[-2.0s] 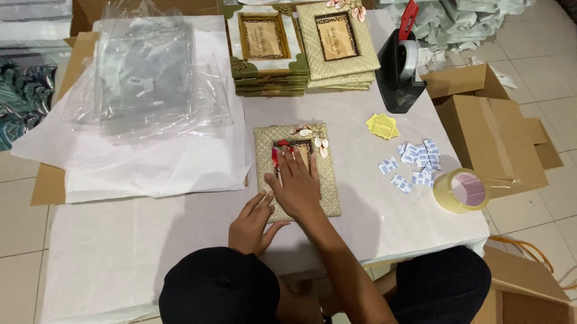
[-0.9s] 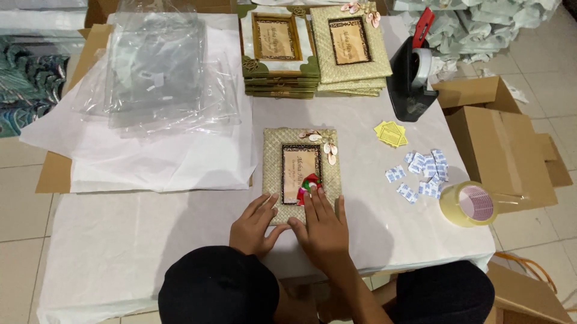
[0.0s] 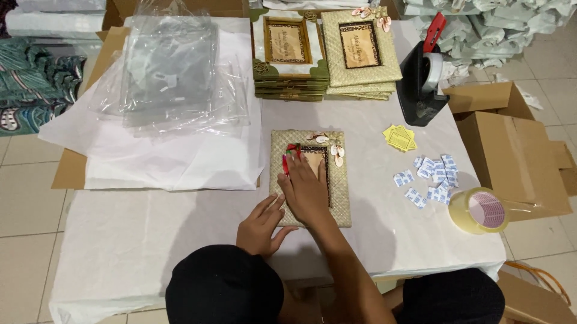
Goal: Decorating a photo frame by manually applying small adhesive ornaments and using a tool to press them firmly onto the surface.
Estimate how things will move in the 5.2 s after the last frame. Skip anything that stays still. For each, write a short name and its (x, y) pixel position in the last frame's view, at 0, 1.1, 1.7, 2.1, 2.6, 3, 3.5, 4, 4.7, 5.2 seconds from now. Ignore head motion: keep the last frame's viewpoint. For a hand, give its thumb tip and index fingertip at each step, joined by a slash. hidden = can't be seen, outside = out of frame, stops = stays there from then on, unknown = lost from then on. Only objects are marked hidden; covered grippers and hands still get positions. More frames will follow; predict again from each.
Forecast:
red and green patterned cloth: (290, 157) (315, 158) (315, 184) (294, 159) (288, 190) (270, 168) (290, 130) (272, 149) (303, 205) (325, 207)
left hand: (295, 227)/(283, 216) (296, 226)/(283, 214) (296, 223)/(282, 213) (295, 225)/(283, 214) (291, 223)/(281, 214) (294, 224)/(282, 215) (295, 227)/(282, 213) (294, 226)/(280, 214) (282, 224)/(283, 195) (297, 225)/(285, 199)
right hand: (278, 175)/(288, 156) (295, 178)/(314, 159) (298, 207)/(314, 184) (278, 174)/(293, 154) (282, 218)/(281, 194) (262, 185)/(262, 164) (270, 141)/(282, 125) (259, 162)/(266, 143) (267, 236)/(269, 221) (311, 235)/(304, 209)

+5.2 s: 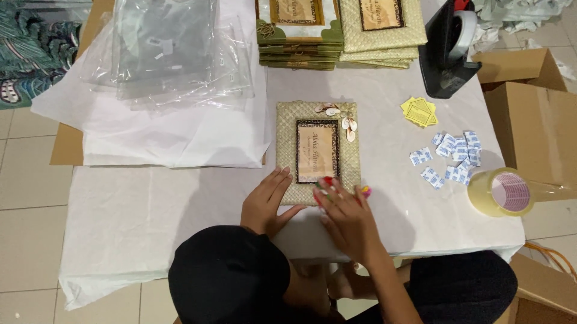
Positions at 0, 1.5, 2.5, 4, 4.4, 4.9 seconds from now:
woven photo frame with shell ornaments: (318, 153) (318, 153) (334, 147) (318, 154) stops
red and green patterned cloth: (335, 187) (354, 176) (286, 193) (337, 151) (377, 166) (334, 138)
left hand: (305, 206)/(293, 179) (305, 207)/(299, 181) (288, 206)/(287, 202) (294, 195)/(288, 184) (289, 199)/(283, 189) (292, 192)/(291, 178)
right hand: (320, 215)/(314, 189) (346, 188)/(345, 168) (308, 202)/(291, 187) (324, 169)/(337, 141) (380, 182)/(379, 159) (302, 154)/(312, 124)

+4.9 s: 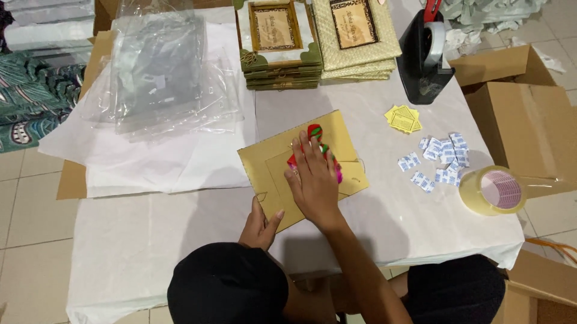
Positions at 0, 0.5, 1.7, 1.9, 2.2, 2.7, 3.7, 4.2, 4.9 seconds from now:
red and green patterned cloth: (316, 153) (349, 155) (328, 136) (338, 136) (346, 136) (323, 142) (291, 155) (335, 137) (305, 145)
right hand: (287, 171)/(294, 141) (332, 165)/(339, 140) (326, 145)/(336, 119) (340, 148)/(349, 123) (357, 147)/(356, 121) (305, 153)/(310, 125) (282, 165)/(283, 137) (327, 143)/(343, 116) (287, 160)/(292, 128)

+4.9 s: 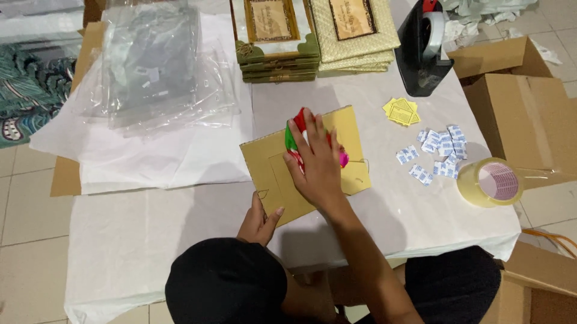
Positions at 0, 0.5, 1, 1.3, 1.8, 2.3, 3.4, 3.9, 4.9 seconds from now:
red and green patterned cloth: (304, 139) (339, 134) (322, 129) (317, 138) (348, 132) (329, 140) (364, 157) (300, 172) (306, 165)
right hand: (285, 155)/(290, 122) (326, 142)/(340, 115) (319, 143)/(318, 117) (300, 150)/(305, 122) (340, 144)/(352, 119) (318, 155)/(326, 127) (367, 163)/(368, 145) (287, 182)/(293, 149) (307, 166)/(308, 139)

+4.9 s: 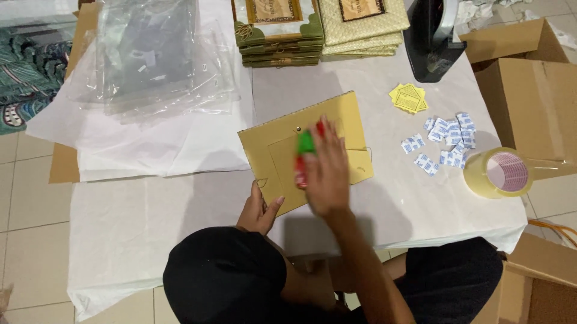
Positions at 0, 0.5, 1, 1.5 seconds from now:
red and green patterned cloth: (307, 153) (300, 174) (334, 190) (279, 131)
right hand: (308, 154)/(309, 126) (294, 178)/(305, 145) (346, 181)/(341, 167) (280, 136)/(280, 111)

